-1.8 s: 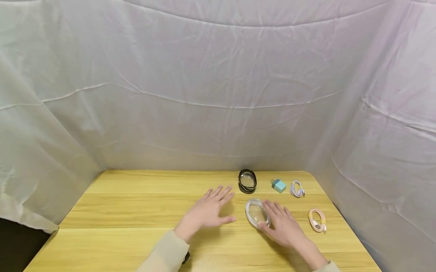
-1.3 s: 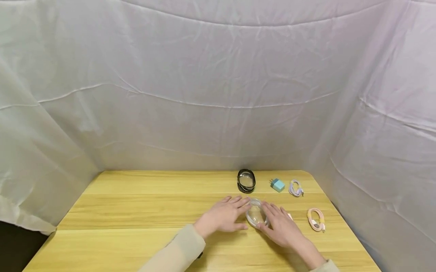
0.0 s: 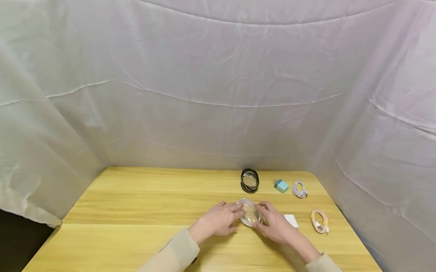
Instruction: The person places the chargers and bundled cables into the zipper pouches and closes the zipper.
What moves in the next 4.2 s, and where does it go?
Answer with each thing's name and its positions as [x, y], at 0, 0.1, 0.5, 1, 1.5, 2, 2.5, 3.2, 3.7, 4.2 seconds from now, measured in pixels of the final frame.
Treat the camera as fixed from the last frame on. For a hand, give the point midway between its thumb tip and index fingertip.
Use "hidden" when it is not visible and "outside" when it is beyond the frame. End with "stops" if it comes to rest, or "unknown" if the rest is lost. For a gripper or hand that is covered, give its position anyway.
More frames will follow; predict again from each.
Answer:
round clear zipper pouch with white rim: [249, 212] [247, 213] [238, 213] [221, 218] [207, 220] [198, 220] [195, 218] [196, 217] stops
left hand: [243, 221] [241, 222] [230, 224] [216, 223] [206, 224] [197, 225] [196, 223] [199, 216] [198, 209] [199, 208]
right hand: [254, 213] [253, 213] [245, 212] [228, 216] [214, 213] [206, 212] [204, 211] [205, 208] [208, 206] [221, 201]

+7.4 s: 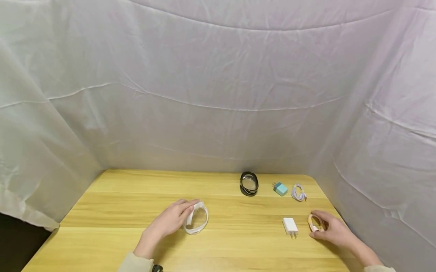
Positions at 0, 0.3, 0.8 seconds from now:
coiled pink and yellow cable: [315, 223] [314, 221] [305, 213]
right hand: [311, 223] [310, 221] [301, 212]

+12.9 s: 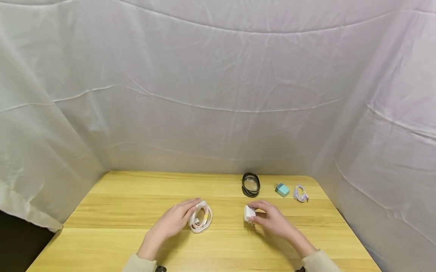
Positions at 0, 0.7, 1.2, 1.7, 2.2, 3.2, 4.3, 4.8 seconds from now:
white wall charger: [250, 214] [227, 211] [215, 214] [210, 216] [207, 215] [202, 214] [205, 221] [205, 221]
right hand: [249, 213] [226, 210] [214, 212] [208, 215] [206, 216] [206, 214] [215, 210] [213, 206]

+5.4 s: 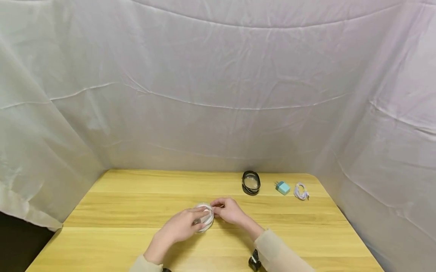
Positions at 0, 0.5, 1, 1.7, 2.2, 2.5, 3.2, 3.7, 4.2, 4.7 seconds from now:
right hand: [213, 208] [217, 217] [218, 216] [211, 210] [212, 211] [213, 212] [215, 211] stops

